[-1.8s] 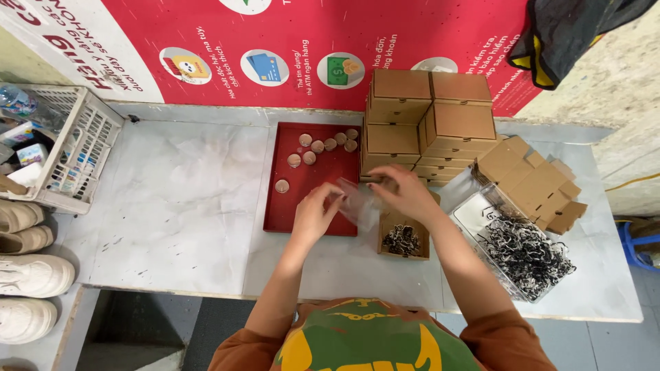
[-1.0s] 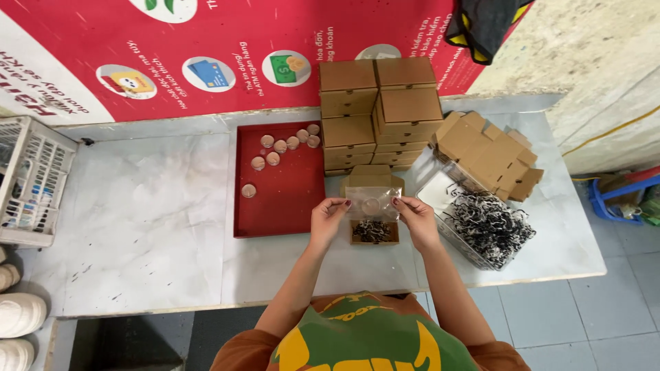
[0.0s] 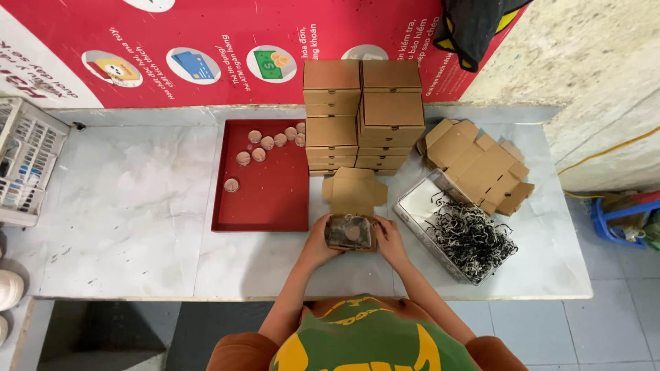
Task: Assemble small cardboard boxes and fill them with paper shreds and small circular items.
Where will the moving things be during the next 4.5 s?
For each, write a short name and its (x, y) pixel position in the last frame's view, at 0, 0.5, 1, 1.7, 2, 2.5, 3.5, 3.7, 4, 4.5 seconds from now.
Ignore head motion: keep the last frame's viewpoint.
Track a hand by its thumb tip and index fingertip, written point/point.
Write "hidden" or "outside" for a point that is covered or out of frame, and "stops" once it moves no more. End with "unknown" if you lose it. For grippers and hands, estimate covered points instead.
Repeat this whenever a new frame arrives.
small cardboard box: (351, 223) (370, 209) (383, 183) (375, 184) (376, 184) (365, 184) (327, 132) (332, 129) (332, 126) (335, 121)
clear plastic bag with round item: (351, 232) (369, 223) (380, 197) (371, 188) hidden hidden hidden hidden hidden hidden
left hand: (350, 249)/(341, 215) (361, 256)/(337, 200) (375, 224)/(346, 167) (369, 209)/(332, 166) (365, 204)/(337, 168) (352, 198)/(328, 168) (311, 137)/(297, 128) (315, 132)/(304, 124) (313, 131)/(302, 122) (335, 143)/(311, 120)
right hand: (374, 226)/(375, 215) (408, 207)/(399, 206) (418, 170)/(430, 150) (415, 191)/(410, 163) (410, 190)/(409, 165) (380, 204)/(388, 170) (339, 188)/(342, 162) (338, 188)/(339, 160) (391, 158)/(428, 132) (458, 163)/(469, 148)

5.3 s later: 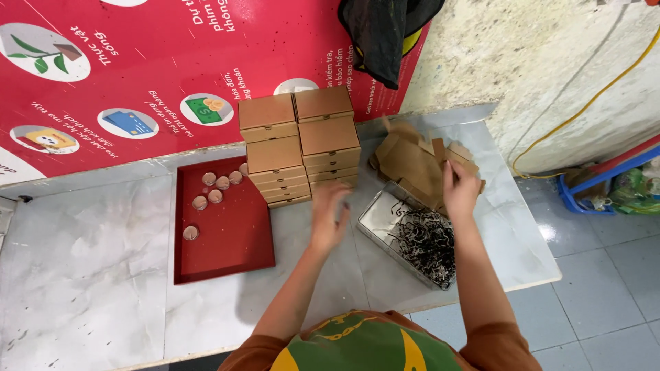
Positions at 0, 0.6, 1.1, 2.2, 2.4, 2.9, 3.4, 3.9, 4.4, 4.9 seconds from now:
foldable cardboard box: (418, 165) (335, 228) (317, 242) (311, 246) (309, 245) (313, 254) (314, 255) (310, 254) (310, 245) (313, 246)
left hand: (347, 206)/(348, 190) (307, 236)/(312, 228) (311, 295)/(287, 230) (296, 268)/(263, 232) (283, 264)/(252, 240) (304, 272)/(285, 243) (312, 289)/(302, 247) (306, 308)/(299, 261) (302, 284)/(302, 275) (315, 286)/(287, 255)
right hand: (448, 163)/(447, 160) (365, 233)/(385, 209) (340, 243)/(342, 217) (343, 240)/(336, 229) (341, 242)/(334, 231) (342, 238)/(336, 228) (336, 276)/(325, 238) (335, 282)/(326, 243) (332, 273)/(327, 253) (333, 247)/(332, 238)

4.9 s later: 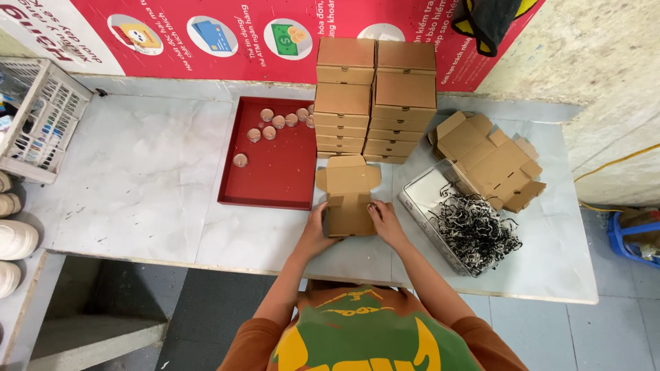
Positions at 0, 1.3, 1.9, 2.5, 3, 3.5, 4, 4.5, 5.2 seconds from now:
bunch of black and white paper shreds: hidden hidden hidden (453, 205) (440, 193) (358, 168) (336, 181) (352, 201) (352, 214)
left hand: (346, 238)/(326, 202) (319, 156)/(317, 141) (322, 152)/(307, 126) (453, 213)/(465, 188) (445, 186)/(443, 180) (358, 168)/(358, 165) (330, 179)/(331, 173) (348, 202)/(353, 190) (342, 208)/(347, 200)
right hand: (371, 208)/(371, 200) (399, 162)/(402, 148) (438, 167)/(441, 145) (467, 210)/(469, 202) (457, 215)/(461, 209) (454, 214)/(465, 190) (366, 202)/(365, 191) (358, 205)/(355, 197) (361, 214)/(356, 202)

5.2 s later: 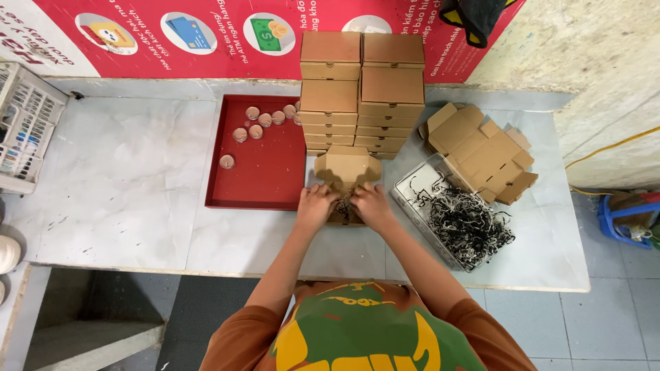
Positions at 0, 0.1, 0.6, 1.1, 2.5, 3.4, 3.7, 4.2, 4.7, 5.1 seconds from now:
clear plastic bag: hidden hidden (422, 179) (430, 180) (343, 169) (295, 174) (290, 190) (267, 217) (232, 193) (224, 190)
left hand: (334, 205)/(338, 197) (333, 205)/(341, 199) (356, 222)/(351, 216) (364, 206)/(365, 197) (335, 177)/(331, 165) (293, 183)/(290, 172) (292, 197)/(286, 166) (247, 195)/(247, 189) (208, 196)/(209, 197) (204, 196)/(206, 192)
right hand: (353, 210)/(348, 198) (357, 213)/(351, 208) (433, 183)/(435, 173) (429, 190)/(436, 183) (354, 178)/(357, 163) (307, 186)/(304, 167) (303, 199)/(303, 192) (270, 198)/(270, 195) (223, 176)/(217, 149) (214, 168)/(215, 150)

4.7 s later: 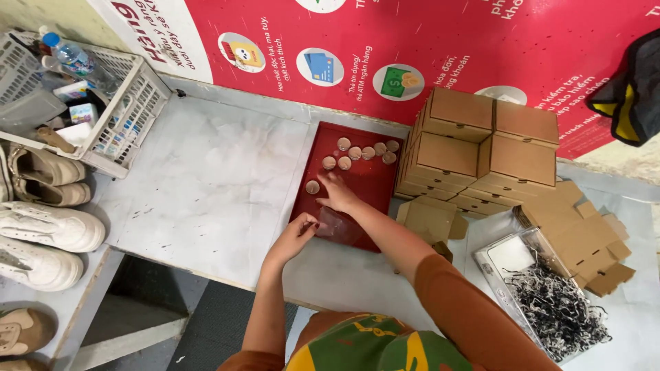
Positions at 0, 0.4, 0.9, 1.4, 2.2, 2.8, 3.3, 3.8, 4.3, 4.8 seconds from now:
foldable cardboard box: (427, 233) (427, 233) (427, 233) (427, 233) (427, 233) (427, 233) (434, 250) (440, 262) (451, 230) (448, 218)
bunch of black and white paper shreds: (427, 266) (427, 266) (427, 266) (427, 266) (427, 266) (427, 266) (435, 265) (441, 271) (452, 244) (446, 228)
clear plastic bag: (336, 227) (334, 225) (403, 241) (436, 253) (463, 239) (440, 258) (433, 262) (438, 276) (447, 249) (440, 228)
small round pinkish item: (312, 187) (327, 187) (384, 214) (426, 228) (454, 251) (432, 257) (426, 263) (428, 274) (434, 246) (430, 227)
left hand: (316, 227)/(315, 227) (317, 228)/(318, 224) (385, 243)/(390, 237) (424, 234)/(421, 229) (447, 228)/(447, 219) (422, 247)/(417, 246) (429, 276)/(419, 237) (428, 304)/(422, 246) (433, 277)/(428, 214) (427, 248)/(422, 198)
right hand: (318, 201)/(318, 174) (324, 198)/(328, 181) (405, 229)/(393, 215) (451, 236)/(448, 215) (477, 253)/(466, 245) (463, 261)/(464, 265) (455, 269)/(464, 255) (479, 265)/(470, 265) (502, 235)/(515, 221) (499, 242)/(492, 213)

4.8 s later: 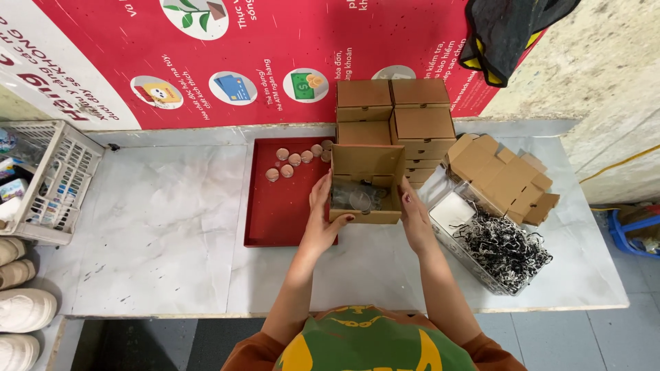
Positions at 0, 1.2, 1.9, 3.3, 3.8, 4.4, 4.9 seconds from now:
foldable cardboard box: (366, 188) (363, 191) (362, 121) (362, 131) stops
left hand: (352, 218)/(330, 173) (359, 211)/(340, 184) (360, 142)/(333, 110) (323, 146)/(333, 148) (339, 184)/(334, 175) (342, 178)/(336, 163) (323, 153)/(337, 151)
right hand: (407, 194)/(398, 172) (380, 204)/(380, 191) (425, 138)/(436, 125) (463, 166)/(471, 150) (404, 209)/(406, 203) (387, 203)/(387, 196) (417, 181)/(423, 182)

